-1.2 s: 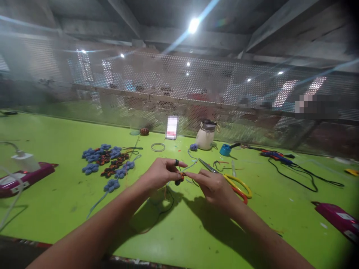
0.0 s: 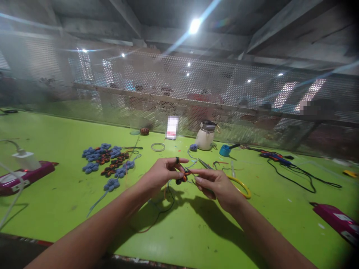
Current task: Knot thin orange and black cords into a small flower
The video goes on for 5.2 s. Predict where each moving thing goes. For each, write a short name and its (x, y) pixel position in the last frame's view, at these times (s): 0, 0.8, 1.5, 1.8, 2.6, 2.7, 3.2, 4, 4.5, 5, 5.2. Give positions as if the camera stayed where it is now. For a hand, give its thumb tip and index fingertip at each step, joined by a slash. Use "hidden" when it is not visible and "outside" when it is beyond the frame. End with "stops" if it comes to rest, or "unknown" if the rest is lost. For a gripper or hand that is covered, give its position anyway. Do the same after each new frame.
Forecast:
orange and black cord flower: (182, 178) (186, 177) (183, 177) (184, 178) (190, 176) (192, 175) (186, 179) (185, 184) (186, 171) (180, 180) (180, 181)
green-handled crochet hook: (192, 173) (200, 182) (203, 174) (198, 174) (201, 186) (202, 185) (197, 176) (198, 182) (199, 187) (197, 183) (197, 181)
left hand: (187, 177)/(190, 163) (191, 171)/(190, 157) (187, 170)/(187, 160) (188, 173)/(184, 171) (187, 179)/(198, 158) (190, 177)/(193, 153) (189, 176)/(188, 160) (192, 180)/(191, 164) (189, 174)/(189, 152) (185, 177)/(187, 161) (185, 177)/(187, 164)
right hand: (195, 180)/(188, 172) (196, 174)/(192, 169) (203, 178)/(197, 173) (200, 180)/(195, 176) (192, 178)/(187, 168) (194, 175)/(189, 165) (198, 179)/(190, 173) (206, 186)/(188, 179) (192, 175)/(188, 173) (197, 182)/(185, 175) (199, 185)/(184, 177)

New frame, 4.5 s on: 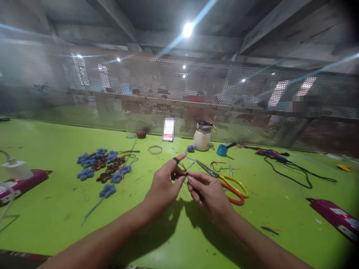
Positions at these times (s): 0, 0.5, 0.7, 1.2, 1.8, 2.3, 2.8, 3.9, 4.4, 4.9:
orange and black cord flower: (182, 173) (176, 182) (176, 183) (180, 185) (180, 186) (184, 179) (181, 179) (181, 180) (184, 182) (185, 181)
green-handled crochet hook: (195, 188) (193, 184) (193, 182) (191, 178) (192, 180) (196, 186) (198, 173) (196, 176) (201, 183) (201, 186)
left hand: (185, 175)/(184, 154) (181, 180)/(183, 162) (180, 179)/(183, 165) (183, 182)/(185, 166) (187, 182)/(176, 147) (186, 174)/(178, 149) (185, 174)/(178, 149) (185, 175)/(185, 160) (188, 177)/(185, 157) (185, 181)/(196, 167)
right hand: (188, 177)/(185, 175) (194, 184)/(181, 177) (196, 186)/(180, 180) (192, 183)/(185, 177) (192, 184)/(186, 180) (189, 175)/(186, 174) (197, 177)/(193, 170) (197, 180)/(193, 178) (196, 177)/(189, 168) (192, 177)/(186, 171)

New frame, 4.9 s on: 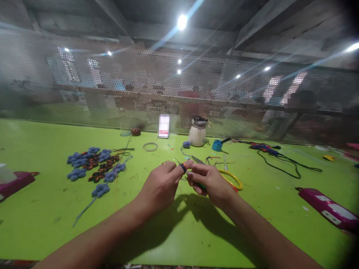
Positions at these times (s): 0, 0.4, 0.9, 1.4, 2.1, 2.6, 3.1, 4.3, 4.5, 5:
orange and black cord flower: (180, 177) (180, 177) (177, 177) (177, 180) (176, 182) (178, 173) (172, 177) (175, 181) (176, 177) (176, 178)
green-handled crochet hook: (196, 182) (193, 173) (188, 172) (184, 176) (187, 180) (190, 183) hidden (186, 176) (186, 182) (190, 183)
left hand: (180, 177)/(191, 163) (181, 175)/(181, 157) (178, 174)/(183, 161) (178, 176)/(183, 165) (181, 177)/(185, 168) (181, 172)/(181, 157) (177, 175)/(180, 164) (182, 177)/(180, 156) (178, 177)/(182, 155) (179, 172)/(177, 154)
right hand: (187, 173)/(181, 168) (189, 170)/(184, 162) (193, 176)/(183, 171) (196, 180)/(182, 176) (195, 181)/(180, 176) (183, 174)/(179, 171) (191, 178)/(176, 172) (184, 178)/(179, 174) (180, 179)/(178, 177) (184, 172)/(181, 167)

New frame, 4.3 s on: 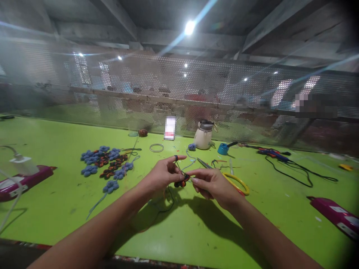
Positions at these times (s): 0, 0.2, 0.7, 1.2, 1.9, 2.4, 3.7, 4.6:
green-handled crochet hook: (192, 177) (193, 183) (197, 184) (195, 185) (195, 181) (193, 175) (202, 174) (195, 175)
left hand: (189, 178)/(186, 158) (184, 178)/(188, 157) (187, 173)/(183, 156) (185, 174)/(186, 160) (186, 174)/(189, 162) (188, 170)/(187, 159) stops
right hand: (191, 179)/(185, 175) (186, 179)/(185, 178) (191, 173)/(188, 168) (189, 175)/(186, 171) (190, 174)/(187, 168) (190, 174)/(186, 169) (202, 176)/(194, 173) (197, 178)/(192, 174)

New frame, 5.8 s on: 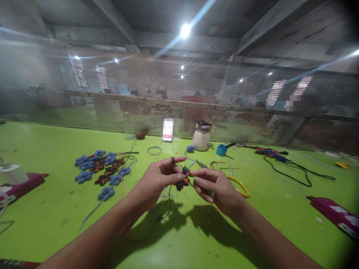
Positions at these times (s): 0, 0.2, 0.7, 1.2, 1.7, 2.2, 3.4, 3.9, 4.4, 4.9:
orange and black cord flower: (183, 182) (183, 181) (184, 184) (183, 182) (185, 184) (187, 181) (184, 186) (184, 190) (184, 177) (182, 183)
green-handled crochet hook: (199, 185) (200, 185) (201, 186) (201, 185) (202, 186) (199, 188) (193, 182) (191, 185) (196, 189) (194, 186)
left hand: (188, 177)/(187, 159) (187, 177)/(188, 164) (188, 179)/(187, 159) (187, 177)/(188, 164) (187, 178)/(189, 159) (188, 179)/(184, 184) (188, 180)/(183, 160) (190, 182)/(187, 163) (187, 176)/(180, 150) (185, 178)/(180, 155)
right hand: (196, 180)/(190, 175) (196, 180)/(190, 176) (195, 180)/(190, 177) (195, 179)/(190, 175) (196, 181)/(188, 168) (193, 175)/(189, 171) (205, 185)/(190, 181) (207, 189)/(187, 183) (189, 178)/(184, 174) (198, 181)/(186, 176)

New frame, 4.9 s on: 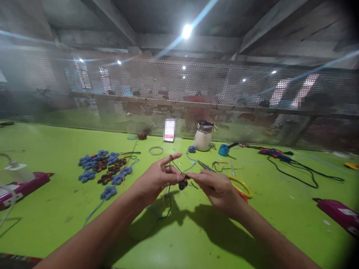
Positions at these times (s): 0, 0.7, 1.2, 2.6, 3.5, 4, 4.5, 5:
green-handled crochet hook: (195, 186) (192, 181) (197, 178) (194, 182) (197, 176) (203, 176) (205, 177) (196, 178)
left hand: (186, 178)/(181, 155) (185, 179)/(188, 171) (185, 181)/(189, 160) (192, 183)/(178, 150) (189, 177)/(180, 152) (191, 177)/(179, 149) (190, 176)/(181, 151) (191, 177)/(185, 156)
right hand: (199, 181)/(187, 176) (197, 187)/(185, 179) (194, 180)/(188, 172) (191, 183)/(185, 178) (197, 180)/(191, 170) (202, 179)/(196, 175) (205, 178)/(199, 176) (199, 182)/(195, 181)

